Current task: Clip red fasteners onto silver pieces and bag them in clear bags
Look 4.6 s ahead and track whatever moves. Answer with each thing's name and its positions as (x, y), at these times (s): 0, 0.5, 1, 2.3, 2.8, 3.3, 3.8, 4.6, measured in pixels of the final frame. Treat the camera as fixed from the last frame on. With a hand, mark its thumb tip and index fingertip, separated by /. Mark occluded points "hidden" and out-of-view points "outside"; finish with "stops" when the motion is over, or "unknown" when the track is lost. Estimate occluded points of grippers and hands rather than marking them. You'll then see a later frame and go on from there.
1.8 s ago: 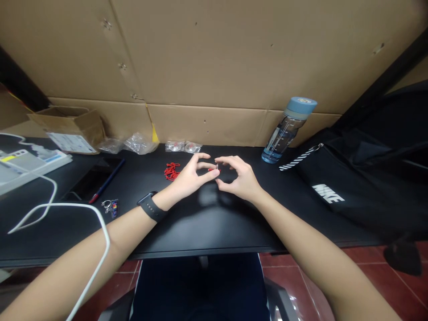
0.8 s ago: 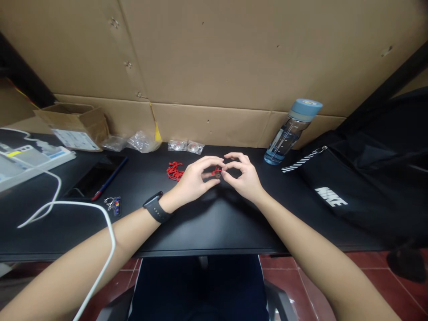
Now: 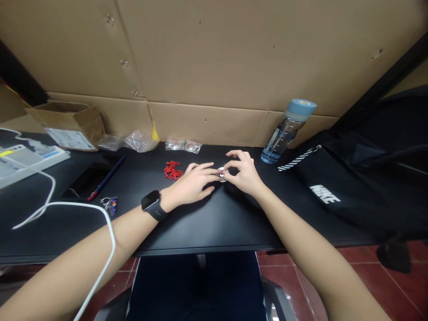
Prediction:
silver disc with red fastener: (222, 174) (221, 176) (211, 167) stops
round silver disc: hidden hidden (242, 167) (241, 167) (242, 167) (242, 166) (244, 167) (223, 168)
red fastener clip: hidden hidden hidden (201, 167) (203, 172) (205, 176) (205, 178) (210, 167)
left hand: (213, 186)/(224, 181) (217, 189)/(224, 175) (199, 171)/(205, 164) (201, 169)/(202, 167) (206, 173)/(205, 173) (207, 178)/(204, 177) (206, 178)/(201, 178) (208, 167)/(209, 167)
right hand: (224, 172)/(224, 173) (224, 172)/(224, 173) (244, 172)/(239, 162) (245, 171)/(238, 161) (246, 173)/(243, 164) (243, 172)/(240, 160) (246, 171)/(243, 165) (225, 175)/(224, 158)

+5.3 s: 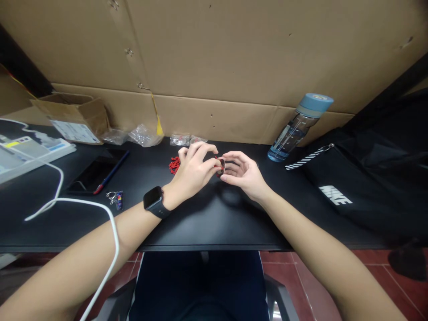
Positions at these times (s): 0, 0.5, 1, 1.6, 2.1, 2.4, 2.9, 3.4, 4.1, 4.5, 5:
round silver disc: (223, 166) (221, 166) (222, 169) (221, 168) (222, 168) (222, 168) (225, 178) (228, 177) (227, 173) (225, 164) (224, 161)
red fastener clip: (220, 167) (219, 167) (219, 168) (220, 168) (220, 168) (222, 168) (229, 178) (231, 175) (230, 173) (226, 167) (223, 166)
left hand: (217, 166)/(218, 167) (218, 166)/(218, 168) (219, 178)/(226, 159) (222, 178)/(223, 160) (223, 178)/(224, 162) (223, 177)/(222, 161) (219, 181)/(221, 171) (219, 172)/(223, 162) (216, 163)/(220, 160) (218, 161)/(214, 164) (218, 160)/(213, 164)
right hand: (223, 179)/(226, 157) (223, 172)/(225, 159) (225, 168)/(225, 159) (224, 169)/(223, 169) (224, 169)/(223, 170) (228, 169)/(228, 171) (232, 174)/(234, 176) (232, 173)/(232, 173) (231, 172)/(233, 175) (229, 166)/(230, 168) (224, 166)/(226, 167)

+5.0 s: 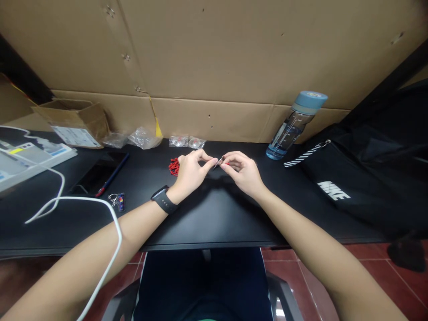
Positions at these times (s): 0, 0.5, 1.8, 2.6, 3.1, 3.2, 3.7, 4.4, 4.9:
silver disc with red fastener: (217, 163) (215, 166) (214, 169) (215, 169) (224, 164) (224, 164) (225, 165) (239, 156) (243, 157)
round silver disc: (221, 160) (218, 166) (216, 169) (219, 168) (227, 164) (227, 164) (227, 164) (238, 156) (241, 157)
small clear plastic bag: hidden hidden hidden hidden (139, 133) (140, 134) (142, 136) (226, 171) (236, 179)
left hand: (216, 159)/(212, 163) (214, 162)/(211, 167) (212, 169)/(212, 172) (196, 151)/(195, 157) (150, 145)/(149, 144) (147, 143)/(147, 143) (136, 132)/(140, 132) (222, 181)/(224, 174) (226, 191)/(232, 186)
right hand: (222, 165)/(224, 166) (219, 168)/(212, 164) (213, 176)/(215, 164) (213, 175)/(217, 163) (221, 169)/(227, 159) (221, 169)/(226, 159) (221, 170)/(226, 160) (231, 162)/(236, 153) (232, 165)/(234, 152)

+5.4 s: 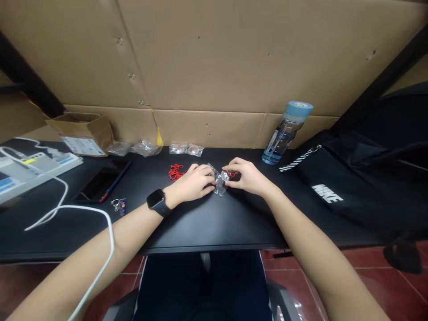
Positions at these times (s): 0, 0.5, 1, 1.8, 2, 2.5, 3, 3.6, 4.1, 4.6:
silver disc with red fastener: (227, 175) (229, 184) (224, 183) (219, 181) (217, 182) (216, 180) (214, 177) (210, 174) (210, 171) (213, 173)
round silver disc: (227, 175) (230, 184) (225, 183) (220, 181) (218, 181) (216, 180) (214, 177) (210, 174) (210, 171) (213, 173)
small clear plastic bag: (219, 181) (217, 183) (215, 182) (214, 183) (213, 182) (212, 175) (211, 173) (208, 174) (209, 175) (213, 180)
left hand: (216, 187)/(215, 186) (215, 188)/(217, 176) (215, 188)/(216, 176) (214, 187)/(216, 177) (214, 186)/(216, 175) (214, 186)/(217, 171) (215, 183)/(213, 166) (214, 188)/(208, 166) (215, 189)/(209, 164) (202, 183)/(205, 179)
right hand: (226, 182)/(221, 171) (228, 189)/(226, 184) (222, 191)/(221, 181) (223, 186)/(226, 175) (220, 186)/(226, 175) (218, 184)/(223, 173) (218, 181)/(219, 175) (215, 177)/(212, 173) (213, 177)/(211, 170) (220, 183)/(218, 179)

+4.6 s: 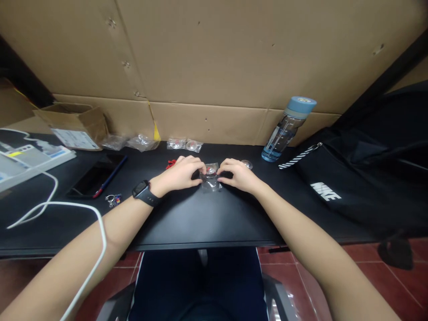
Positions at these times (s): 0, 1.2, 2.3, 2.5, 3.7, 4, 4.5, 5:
small clear plastic bag: (211, 177) (212, 169) (210, 162) (206, 154) (208, 146) stops
round silver disc: (247, 164) (247, 164) (247, 164) (247, 164) (243, 164) (245, 164) (246, 163) (224, 162)
left hand: (201, 179)/(204, 175) (204, 170)/(212, 165) (180, 148)/(181, 153) (189, 156)/(192, 157) (176, 159)/(177, 162) (183, 161)/(184, 162) (172, 160)/(174, 159) (171, 176)/(170, 174)
right hand: (219, 179)/(217, 175) (224, 171)/(214, 165) (215, 170)/(211, 163) (209, 163)/(207, 159) (247, 170)/(239, 159) (247, 169)/(238, 159) (248, 167)/(241, 155) (227, 170)/(220, 156)

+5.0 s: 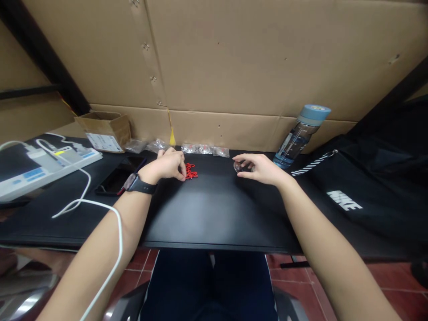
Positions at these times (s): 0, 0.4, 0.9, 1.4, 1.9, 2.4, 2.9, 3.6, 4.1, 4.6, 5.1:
round silver disc: (238, 166) (227, 163) (223, 166) (220, 166) (220, 167) (216, 171) (220, 166) (219, 163) (223, 165) (223, 171) (226, 177)
red fastener clip: (185, 177) (206, 167) (221, 169) (219, 168) (219, 168) (217, 170) (220, 166) (222, 164) (218, 166) (223, 170) (226, 172)
left hand: (185, 179)/(184, 176) (204, 169)/(202, 170) (220, 168)/(219, 169) (219, 167)/(219, 170) (219, 168)/(218, 171) (217, 170)/(217, 175) (219, 167)/(219, 169) (220, 170)/(218, 156) (223, 177)/(225, 159) (220, 180)/(224, 173) (221, 191)/(230, 178)
right hand: (240, 174)/(233, 160) (227, 173)/(225, 155) (223, 176)/(223, 156) (220, 178)/(221, 159) (219, 178)/(220, 161) (217, 180)/(215, 164) (218, 176)/(219, 159) (222, 171)/(222, 164) (224, 166)/(223, 169) (227, 167)/(227, 170) (228, 171)/(228, 174)

